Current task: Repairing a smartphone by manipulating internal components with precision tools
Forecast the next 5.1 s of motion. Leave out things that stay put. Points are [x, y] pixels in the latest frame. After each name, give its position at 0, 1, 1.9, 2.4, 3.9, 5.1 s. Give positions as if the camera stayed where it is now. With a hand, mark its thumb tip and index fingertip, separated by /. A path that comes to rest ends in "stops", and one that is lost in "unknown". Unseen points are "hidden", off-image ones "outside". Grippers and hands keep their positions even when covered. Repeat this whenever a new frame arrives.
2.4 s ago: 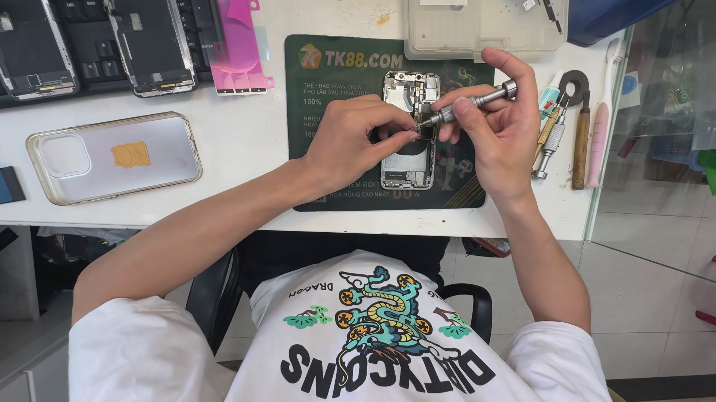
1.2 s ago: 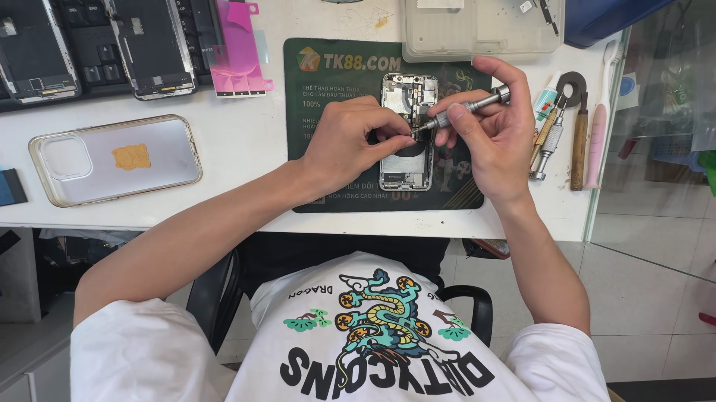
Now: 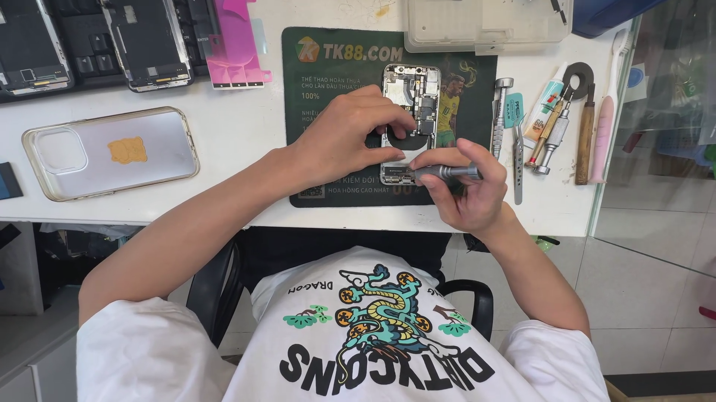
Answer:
silver precision screwdriver: [445, 172] [451, 154] [447, 156] [447, 156] [445, 161] [444, 161]
left hand: [402, 154]/[412, 132] [386, 188]/[392, 166] [382, 188]/[390, 173] [381, 188]/[387, 172] [374, 188]/[389, 185] [376, 188]/[385, 178]
right hand: [428, 175]/[467, 139] [446, 151]/[472, 133] [439, 156]/[466, 136] [437, 156]/[464, 136] stops

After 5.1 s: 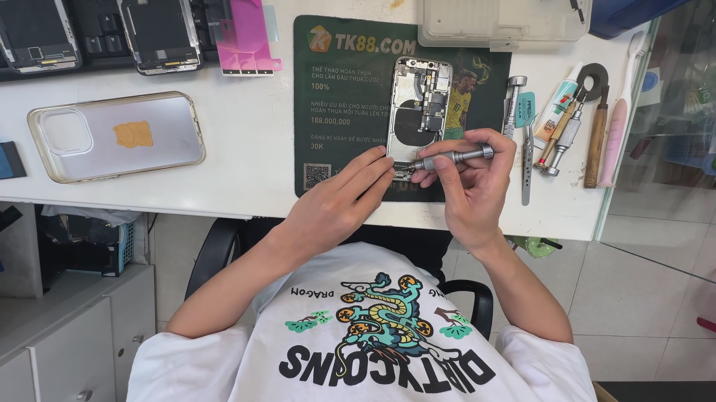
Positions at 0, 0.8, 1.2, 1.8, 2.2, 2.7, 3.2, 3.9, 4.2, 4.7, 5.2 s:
silver precision screwdriver: [451, 159] [450, 160] [450, 160] [449, 162] [431, 177] hidden hidden hidden hidden [517, 163] [440, 207]
left hand: [381, 183]/[391, 173] [376, 180]/[395, 175] [369, 179]/[395, 174] [375, 185]/[391, 176] [377, 185]/[391, 176] [377, 186]/[387, 180] [378, 186]/[382, 180] [374, 183]/[384, 178] [377, 183]/[382, 179] [387, 180]/[389, 175] [396, 180]/[408, 176]
right hand: [443, 158]/[469, 137] [439, 160]/[465, 139] [440, 160]/[466, 140] [436, 163]/[463, 144] [416, 175]/[436, 159] [403, 163]/[407, 170] [399, 176]/[412, 179] [397, 173]/[405, 158] [392, 172]/[408, 159] [476, 160]/[539, 118] [434, 187]/[431, 181]

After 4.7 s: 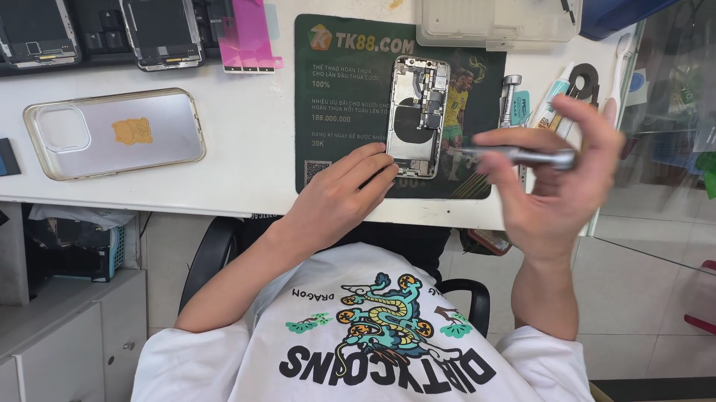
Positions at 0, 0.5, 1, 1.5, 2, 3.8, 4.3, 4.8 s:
silver precision screwdriver: [517, 155] [440, 203] [438, 204] [438, 202] [435, 196] hidden hidden [683, 22]
left hand: [388, 175]/[391, 171] [397, 175]/[408, 171] [397, 179]/[409, 176] [393, 171]/[400, 177] stops
right hand: [477, 153]/[538, 110] [433, 183]/[431, 177] [437, 180]/[431, 181] [440, 180]/[432, 181] [432, 175]/[424, 169] outside outside [679, 6]/[707, 6]

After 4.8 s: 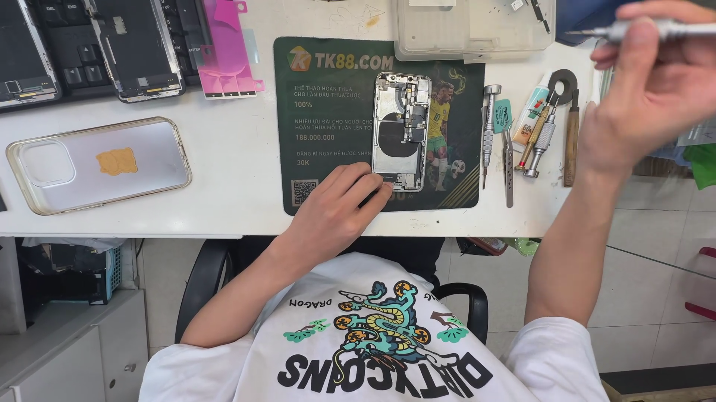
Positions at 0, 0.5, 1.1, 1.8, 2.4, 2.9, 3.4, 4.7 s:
silver precision screwdriver: [649, 31] [589, 137] [585, 136] [575, 144] [582, 141] outside outside outside
right hand: [643, 16]/[670, 15] [582, 122]/[614, 113] [581, 126]/[602, 115] [569, 130]/[579, 119] [576, 131]/[582, 119] [685, 50]/[676, 38] outside outside

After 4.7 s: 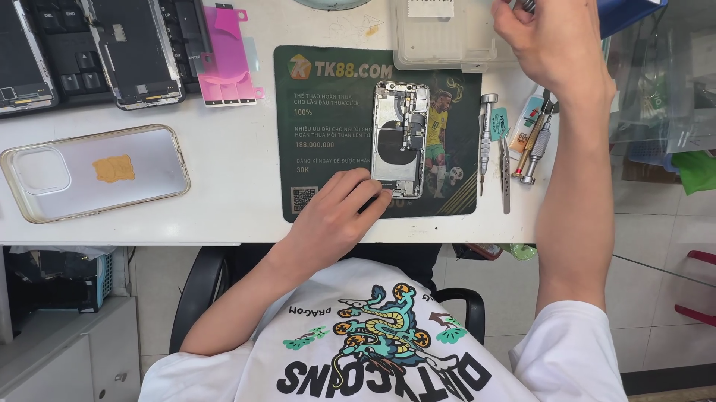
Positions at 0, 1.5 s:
silver precision screwdriver: [525, 4] [442, 208]
right hand: [508, 6]/[522, 10] [413, 187]/[414, 181]

